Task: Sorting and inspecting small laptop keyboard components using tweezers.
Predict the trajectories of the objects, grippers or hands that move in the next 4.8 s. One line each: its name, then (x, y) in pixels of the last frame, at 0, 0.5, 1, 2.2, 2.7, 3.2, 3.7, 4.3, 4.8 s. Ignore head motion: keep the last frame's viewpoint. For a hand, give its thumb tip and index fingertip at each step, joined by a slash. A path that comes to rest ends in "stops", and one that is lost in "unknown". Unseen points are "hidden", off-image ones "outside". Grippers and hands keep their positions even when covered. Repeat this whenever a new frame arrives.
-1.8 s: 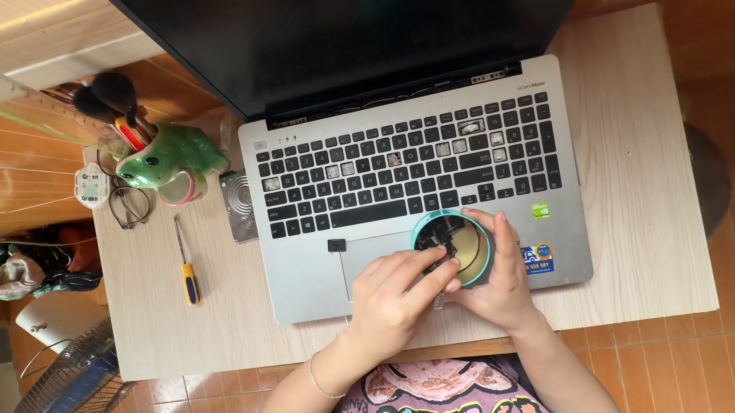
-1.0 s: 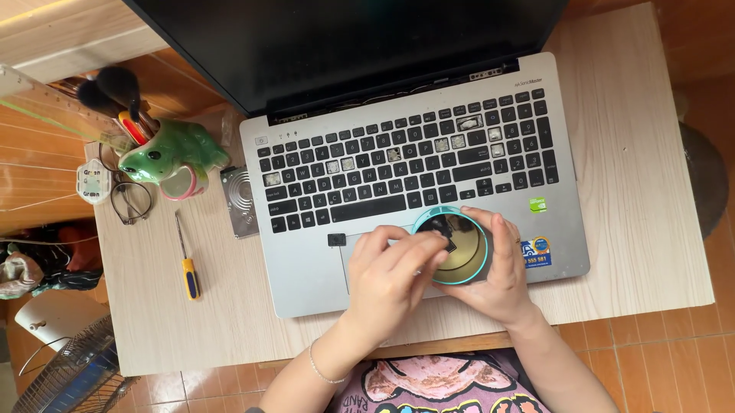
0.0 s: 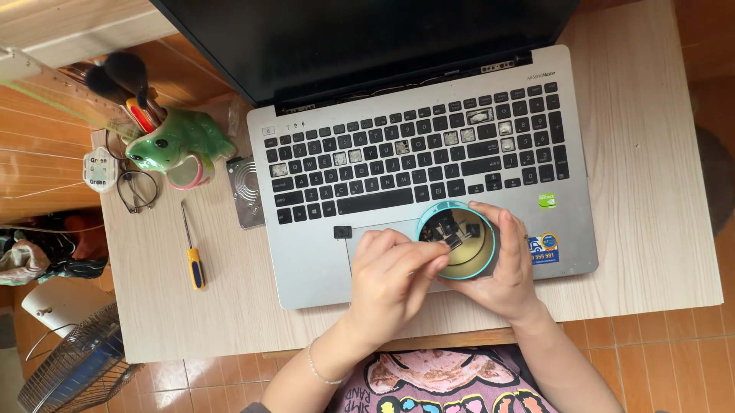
metal tweezers: (427, 265) (403, 288) (317, 286) (317, 276) (322, 272) (334, 271) (341, 274) (330, 263) (336, 270)
thin black key hinge frame: hidden (428, 261) (328, 248) (327, 259) (330, 250) (325, 261) stops
left hand: (445, 259)/(444, 245) (394, 312)/(389, 296) (321, 286)/(313, 279) (324, 268)/(312, 259) (329, 260)/(322, 253) (344, 267)/(336, 258) (350, 264)/(344, 256) (339, 262)/(331, 256) (350, 262)/(344, 255)

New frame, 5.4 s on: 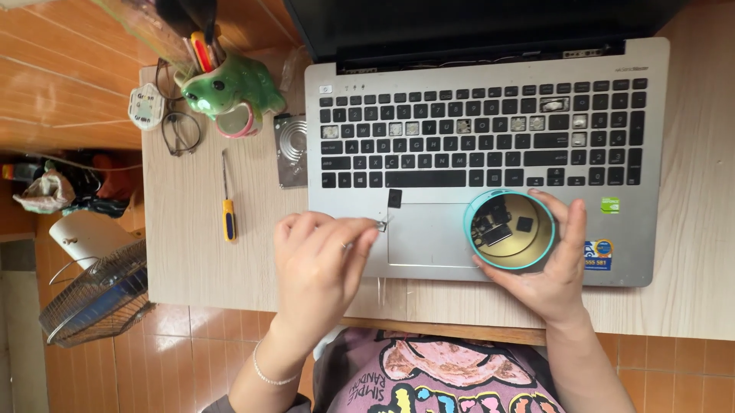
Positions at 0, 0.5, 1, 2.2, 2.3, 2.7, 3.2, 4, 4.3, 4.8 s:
metal tweezers: (363, 235) (351, 215) (358, 221) (358, 224) (357, 224) (360, 223) (374, 239) (406, 276) (473, 277) (461, 271)
left hand: (373, 232)/(369, 226) (391, 218)/(392, 199) (385, 215)/(392, 196) (369, 226)/(364, 226) (370, 225)/(366, 227) (371, 223)/(365, 225) (492, 259)/(499, 230) (416, 270)/(425, 260) (499, 262)/(495, 241) (486, 249)/(484, 226)
right hand: (477, 259)/(580, 201) (482, 257)/(580, 197) (482, 254)/(581, 192) (480, 251)/(580, 189) (480, 251)/(579, 189) (481, 250)/(581, 187) (471, 263)/(584, 211) (463, 259)/(576, 218) (471, 257)/(570, 219) (466, 257)/(569, 222)

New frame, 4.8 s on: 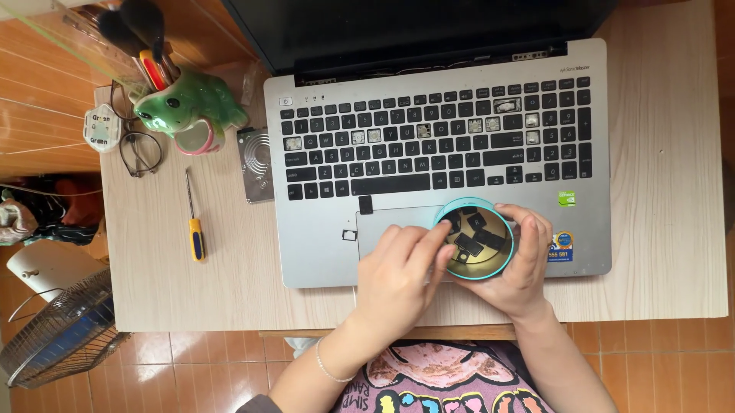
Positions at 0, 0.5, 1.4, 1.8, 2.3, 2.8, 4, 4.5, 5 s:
metal tweezers: (430, 273) (418, 271) (452, 269) (446, 265) (468, 260) (454, 254) (442, 260) (443, 248) (450, 256)
left hand: (453, 249)/(449, 227) (434, 267)/(434, 250) (441, 274)/(452, 255) (459, 270)/(451, 258) (470, 263)/(463, 249) (463, 257)/(455, 244) (454, 266)/(445, 251) (457, 257)/(444, 246) (463, 261)/(452, 247)
right hand: (439, 257)/(527, 218) (438, 262)/(526, 216) (442, 259)/(520, 223) (440, 260)/(520, 228) stops

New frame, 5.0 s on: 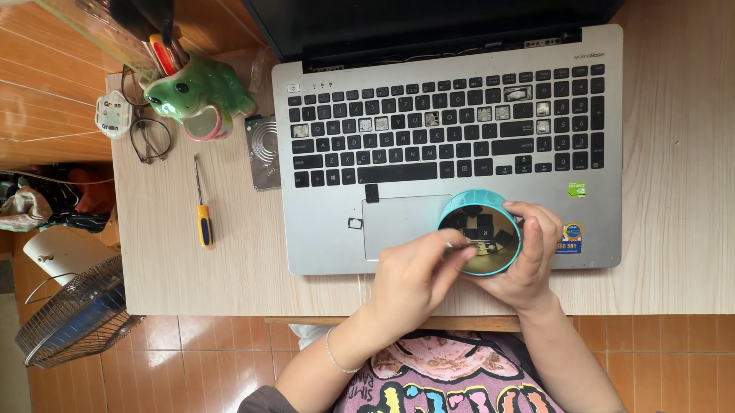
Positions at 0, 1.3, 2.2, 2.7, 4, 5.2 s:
teal round tin: (479, 233) (382, 212) (355, 234) (351, 238) (408, 330) (408, 330)
metal tweezers: (456, 247) (427, 229) (293, 218) (276, 220) (257, 222) (236, 254)
small black key hinge insert: (482, 249) (487, 252) (343, 224) (329, 224) (331, 230) (341, 233)
left hand: (469, 253)/(459, 238) (431, 231)/(423, 225) (299, 215)/(292, 217) (283, 216)/(276, 218) (257, 263)/(267, 237) (337, 238)/(334, 230)
right hand: (448, 252)/(531, 222) (440, 242)/(530, 222) (447, 249)/(534, 205) (445, 250)/(534, 207) (365, 245)/(362, 225) (363, 232)/(364, 224)

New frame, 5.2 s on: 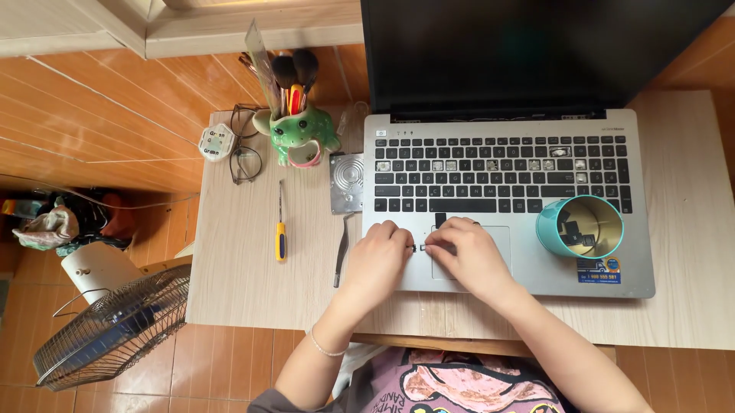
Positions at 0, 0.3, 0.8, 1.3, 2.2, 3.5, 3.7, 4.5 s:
thin black key hinge frame: (424, 248) (470, 229) (527, 242) (537, 231) (594, 250) (525, 239) (523, 229) (528, 227)
small black key hinge insert: (412, 248) (438, 243) (519, 226) (522, 217) (484, 229) (530, 234) (529, 227) (529, 219)
left hand: (408, 252)/(407, 245) (411, 245)/(412, 234) (509, 228)/(512, 224) (516, 226)/(515, 216) (475, 237)/(481, 224) (518, 243)/(520, 230) (514, 232)/(515, 222) (518, 226)/(514, 216)
right hand: (430, 249)/(431, 243) (479, 236)/(480, 225) (524, 236)/(538, 234) (528, 250)/(546, 218) (628, 257)/(573, 258) (530, 241)/(517, 230) (530, 241)/(520, 228) (528, 242)/(524, 231)

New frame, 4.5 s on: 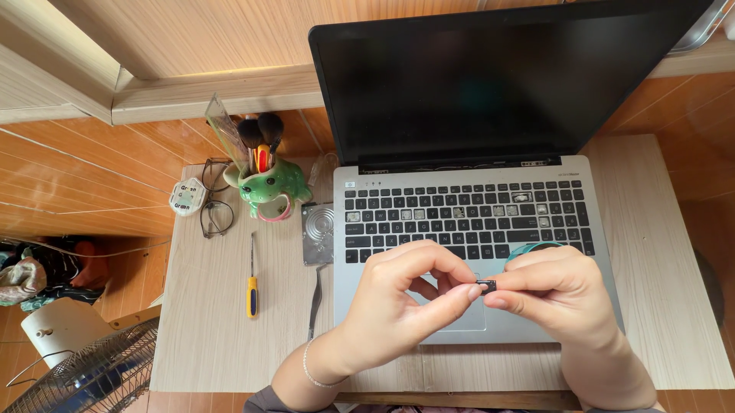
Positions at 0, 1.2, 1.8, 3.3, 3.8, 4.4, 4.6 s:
thin black key hinge frame: (489, 286) (485, 267) (485, 269) (490, 276) (498, 272) (491, 266) (490, 270)
small black key hinge insert: (482, 286) (483, 267) (483, 270) (488, 276) (495, 272) (489, 267) (488, 271)
left hand: (473, 293)/(469, 283) (472, 276)/(475, 268) (474, 269)/(477, 266) (481, 279)/(480, 277) (482, 279)/(486, 271) (474, 271)/(478, 268) (473, 277)/(473, 275)
right hand: (491, 300)/(486, 290) (494, 274)/(493, 264) (497, 277)/(495, 267) (496, 290)/(498, 274) (504, 280)/(508, 278) (501, 275)/(501, 273) (502, 282)/(503, 276)

